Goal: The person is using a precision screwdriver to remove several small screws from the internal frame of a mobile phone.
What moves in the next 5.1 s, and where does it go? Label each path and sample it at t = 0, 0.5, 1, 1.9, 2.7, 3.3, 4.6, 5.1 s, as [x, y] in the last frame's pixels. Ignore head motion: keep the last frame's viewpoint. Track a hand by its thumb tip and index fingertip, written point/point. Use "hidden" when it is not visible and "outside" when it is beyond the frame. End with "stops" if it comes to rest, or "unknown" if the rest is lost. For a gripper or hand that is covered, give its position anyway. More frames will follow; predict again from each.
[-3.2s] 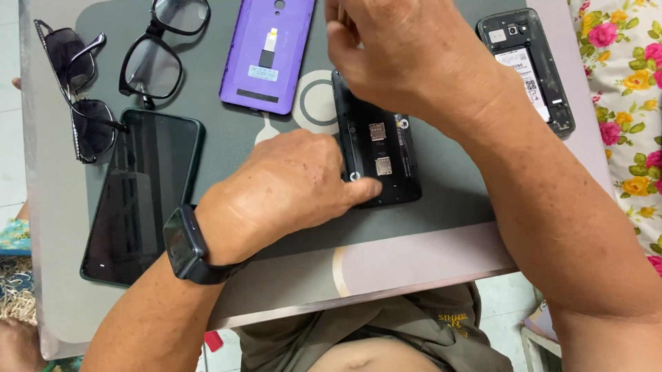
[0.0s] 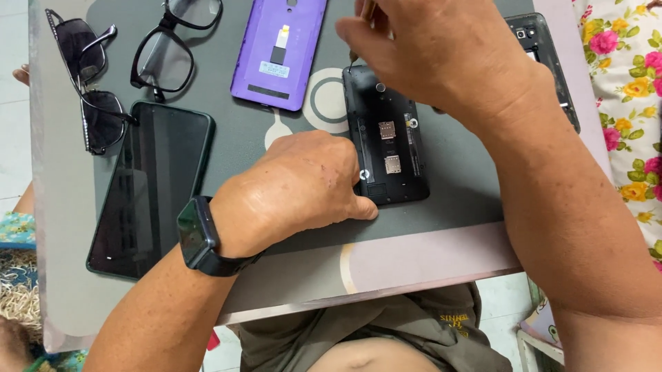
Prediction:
gold precision screwdriver: hidden [354, 23] [367, 10] [372, 28] [384, 26] [387, 21] [415, 47] [415, 85]
left hand: [368, 213]/[322, 201] [359, 166]/[317, 179] [433, 183]/[443, 178] [457, 223]/[445, 217] [460, 224]/[447, 215] [454, 219]/[446, 216] [449, 221]/[444, 220] [456, 224]/[452, 214]

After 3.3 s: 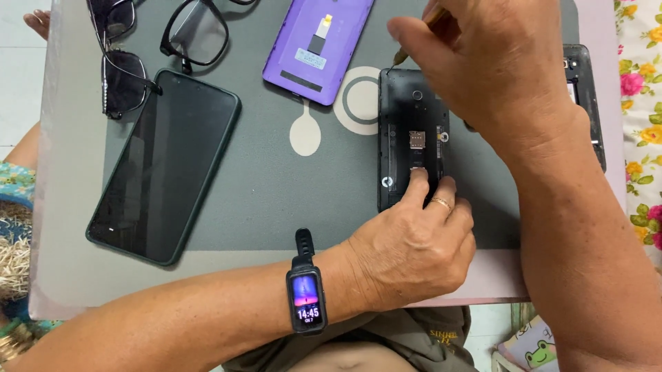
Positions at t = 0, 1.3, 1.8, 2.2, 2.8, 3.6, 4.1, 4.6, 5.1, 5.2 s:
gold precision screwdriver: [426, 23] [457, 54] [451, 93] [447, 91] [438, 84] [429, 77] [433, 79] [427, 84] [435, 81] [435, 82]
right hand: [402, 19]/[441, 34] [453, 61]/[450, 57] [442, 85]/[429, 40] [443, 82]/[424, 39] [416, 79]/[411, 27] [409, 77]/[390, 22] [430, 66]/[405, 41] [445, 98]/[386, 40] [425, 74]/[399, 35] [415, 83]/[398, 27]

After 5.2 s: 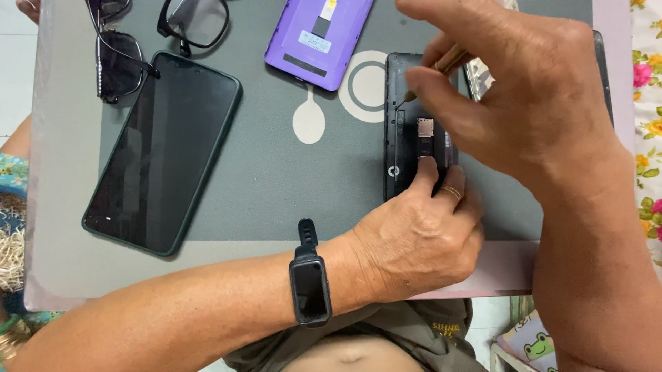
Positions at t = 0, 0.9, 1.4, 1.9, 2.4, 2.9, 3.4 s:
left hand: [470, 228]/[458, 226] [463, 226]/[456, 225] [466, 230]/[455, 225] [464, 227]/[454, 227] [460, 226]/[450, 235] [471, 229]/[468, 219] [479, 250]/[466, 238]
right hand: [423, 66]/[407, 3] [418, 65]/[407, 11] [415, 49]/[399, 7] [450, 57]/[445, 66] [449, 68]/[421, 53] [450, 63]/[406, 15] [423, 70]/[402, 0]

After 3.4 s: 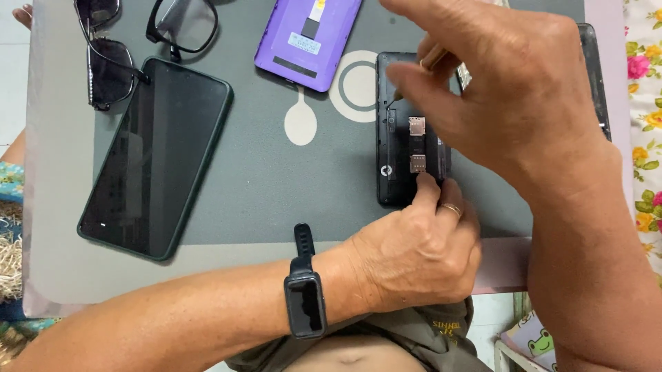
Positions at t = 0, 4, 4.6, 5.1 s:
gold precision screwdriver: [428, 60] [433, 52] [433, 73] [442, 78]
left hand: [473, 248]/[461, 236] outside [449, 310]/[455, 263] [452, 307]/[438, 274]
right hand: [411, 69]/[385, 0] [441, 60]/outside [437, 67]/[400, 29] [409, 59]/[415, 35]

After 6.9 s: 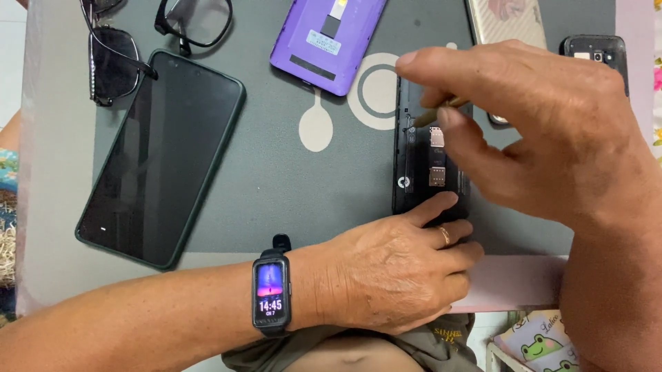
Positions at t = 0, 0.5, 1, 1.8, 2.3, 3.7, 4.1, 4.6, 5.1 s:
gold precision screwdriver: [448, 105] [450, 105] [461, 91] [459, 93] [462, 95] [459, 100] [460, 97] [456, 95] [452, 101]
left hand: [461, 303]/[441, 284] [457, 301]/[443, 282] [459, 297]/[449, 281] [461, 294]/[446, 281] [461, 294]/[444, 280] [456, 304]/[447, 279] outside/[482, 301] [457, 346]/[448, 291] [450, 330]/[445, 284]
right hand: [461, 93]/[410, 71] [471, 98]/[411, 66] [435, 73]/[418, 60] [439, 79]/[421, 45] [455, 70]/[424, 56] [462, 84]/[407, 67] [469, 82]/[418, 55] [459, 78]/[420, 47] [461, 78]/[419, 70]

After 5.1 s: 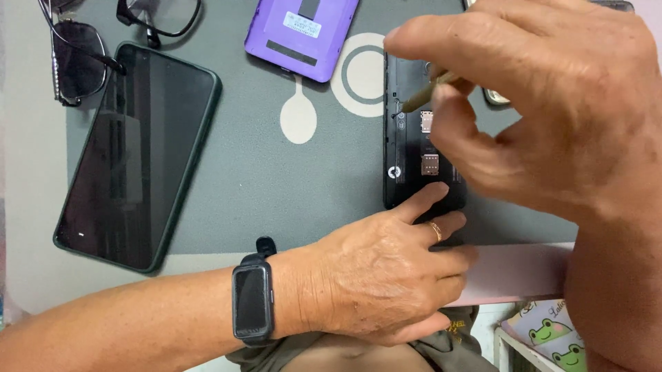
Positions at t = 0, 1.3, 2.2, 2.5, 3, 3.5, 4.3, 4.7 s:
left hand: [447, 325]/[441, 278] [459, 298]/[445, 282] stops
right hand: [449, 56]/[401, 50] [438, 65]/[393, 54] [431, 60]/[399, 46] [433, 58]/[388, 62] [452, 70]/[394, 39] [430, 63]/[394, 43] [453, 64]/[412, 28] [442, 51]/[408, 38]

